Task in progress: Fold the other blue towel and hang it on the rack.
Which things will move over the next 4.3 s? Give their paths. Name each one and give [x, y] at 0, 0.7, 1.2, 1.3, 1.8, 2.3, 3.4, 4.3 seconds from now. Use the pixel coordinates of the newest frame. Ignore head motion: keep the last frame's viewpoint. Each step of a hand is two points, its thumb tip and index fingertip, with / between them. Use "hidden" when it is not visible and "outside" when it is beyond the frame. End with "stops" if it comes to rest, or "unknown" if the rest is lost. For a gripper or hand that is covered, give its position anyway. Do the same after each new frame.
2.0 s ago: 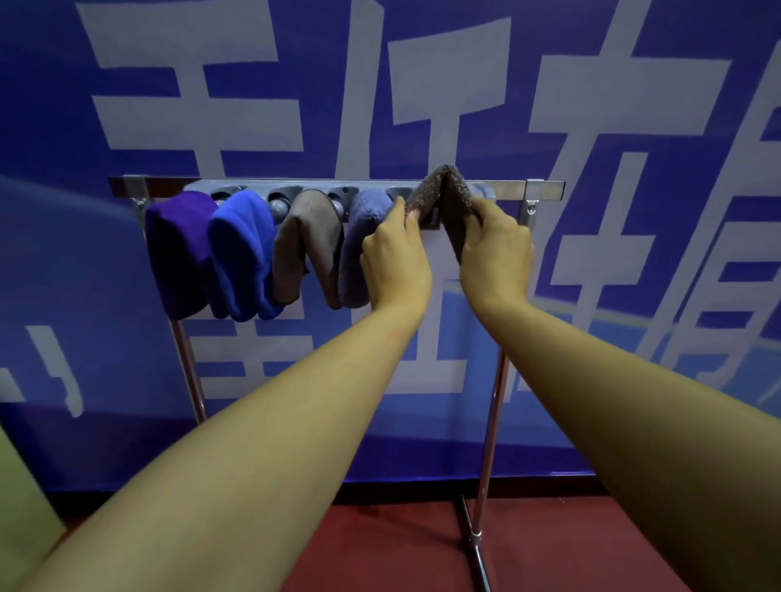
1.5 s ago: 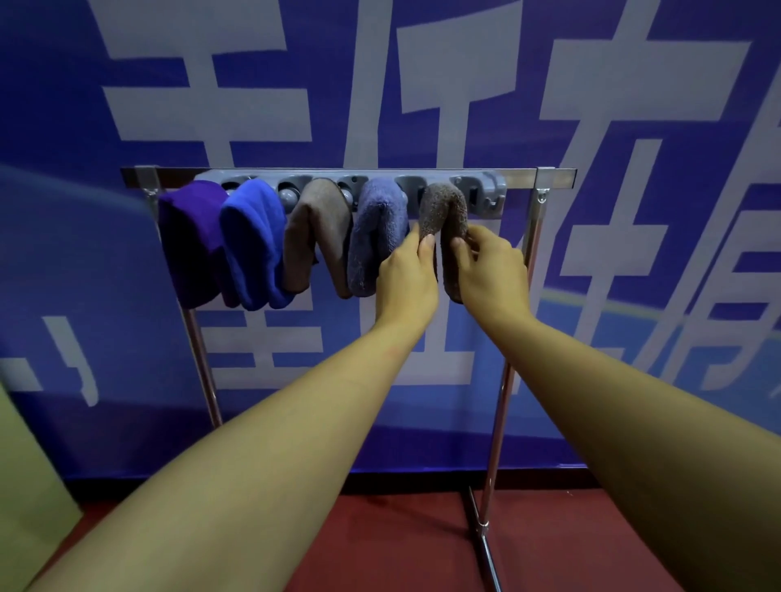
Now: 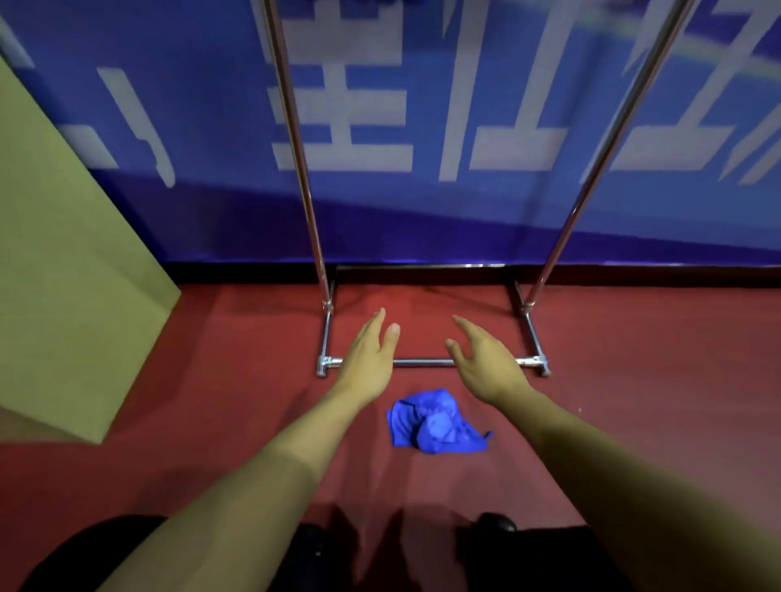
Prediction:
bright blue towel: [436, 424] [428, 420] [429, 419] [428, 414] [420, 365] [401, 381] [395, 346] [394, 336]
left hand: [394, 327]/[381, 310] [399, 413]/[388, 407] [404, 412]/[400, 411] [402, 406]/[398, 408] [381, 337]/[378, 343] [391, 325]/[376, 352] [390, 273]/[395, 296] [315, 273]/[325, 284]
right hand: [449, 343]/[457, 318] [444, 409]/[459, 401] [446, 406]/[453, 407] [448, 400]/[453, 402] [453, 343]/[461, 347] [455, 281]/[458, 299] [452, 265]/[409, 305] [485, 280]/[478, 281]

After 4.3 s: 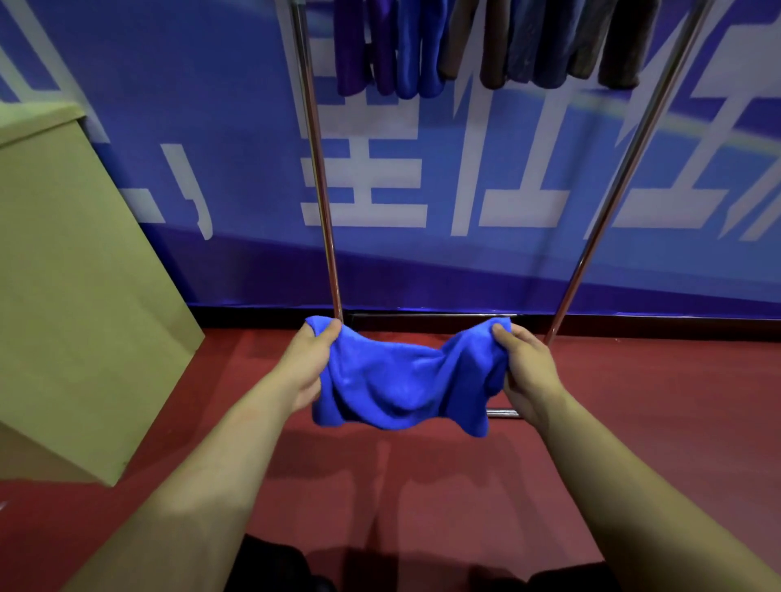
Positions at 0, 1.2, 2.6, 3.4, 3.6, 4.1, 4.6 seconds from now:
bright blue towel: [409, 381] [418, 348] [427, 332] [423, 357] [421, 353] [424, 349] [423, 356]
left hand: [339, 322]/[347, 332] [305, 306]/[303, 302] [311, 305]/[302, 285] [330, 327]/[301, 283] [328, 323]/[294, 294] [331, 330]/[341, 329] [322, 324]/[319, 324]
right hand: [492, 331]/[486, 332] [524, 312]/[530, 300] [538, 306]/[557, 280] [516, 329]/[544, 296] [516, 329]/[519, 314] [514, 330]/[506, 325] [519, 329]/[509, 322]

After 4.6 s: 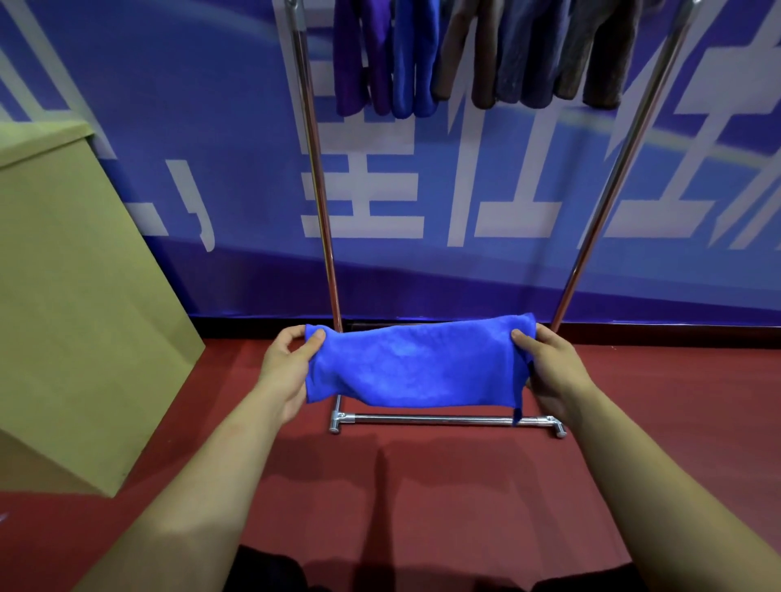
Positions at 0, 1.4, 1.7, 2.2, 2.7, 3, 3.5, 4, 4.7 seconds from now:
bright blue towel: [420, 364] [426, 347] [426, 342] [422, 347] [421, 349] [423, 347] [424, 348] [426, 359] [365, 429]
left hand: [323, 334]/[319, 333] [312, 320]/[307, 312] [303, 313]/[301, 307] [317, 328]/[305, 314] [318, 329]/[324, 325] [302, 329]/[310, 336] [305, 307]/[304, 332] [317, 303]/[313, 325] [402, 344]/[383, 354]
right hand: [513, 336]/[503, 330] [548, 309]/[548, 310] [553, 307]/[553, 305] [524, 326]/[535, 311] [515, 329]/[514, 333] [532, 315]/[523, 328] [543, 309]/[540, 328] [536, 326]/[535, 352] [483, 364]/[481, 371]

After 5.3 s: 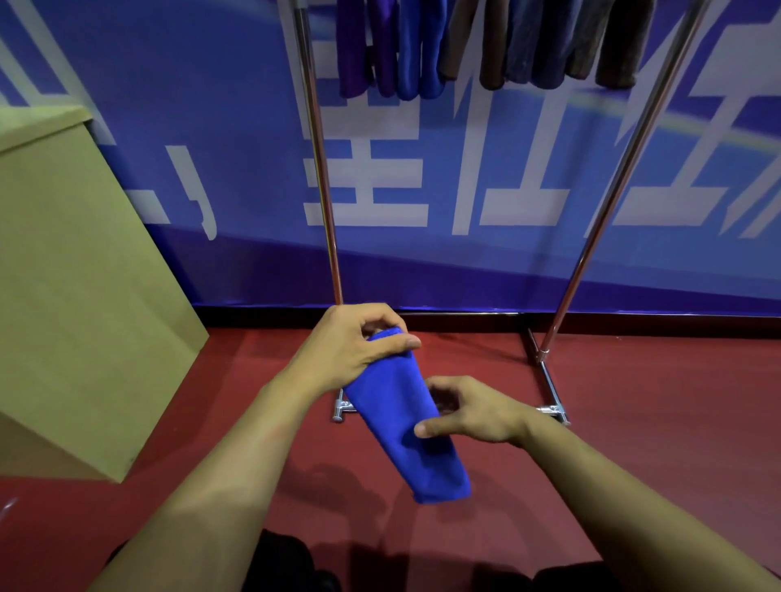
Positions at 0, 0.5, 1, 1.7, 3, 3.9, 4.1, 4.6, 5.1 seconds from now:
bright blue towel: [405, 417] [390, 409] [413, 400] [429, 387] [437, 368] [438, 344] [443, 332] [443, 320] [488, 285]
left hand: [418, 342]/[405, 341] [357, 316]/[345, 327] [391, 365]/[387, 371] [425, 398]/[433, 387] [418, 302]/[428, 322] [413, 308]/[398, 305] [434, 314]/[437, 308] [436, 319]/[444, 305] [474, 288]/[483, 280]
right hand: [415, 430]/[409, 403] [412, 411]/[399, 395] [428, 341]/[414, 329] [444, 323]/[441, 298] [460, 293]/[454, 310] [454, 306]/[447, 329] [455, 304]/[442, 311] [448, 306]/[433, 299] [496, 274]/[475, 275]

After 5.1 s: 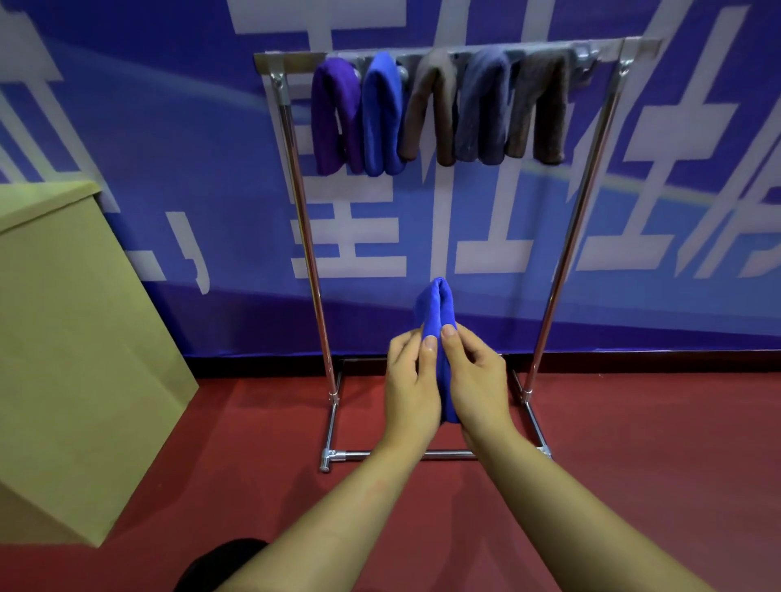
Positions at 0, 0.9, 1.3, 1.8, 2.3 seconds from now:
bright blue towel: [441, 338] [640, 45] [625, 50] [589, 100] [589, 109]
left hand: [428, 341]/[437, 333] [587, 36]/[594, 50] [587, 44]/[591, 45] [573, 102]/[576, 110] [572, 106]/[579, 123]
right hand: [445, 329]/[429, 329] [680, 39]/[663, 20] [653, 52]/[639, 37] [610, 97]/[591, 106] [613, 98]/[591, 110]

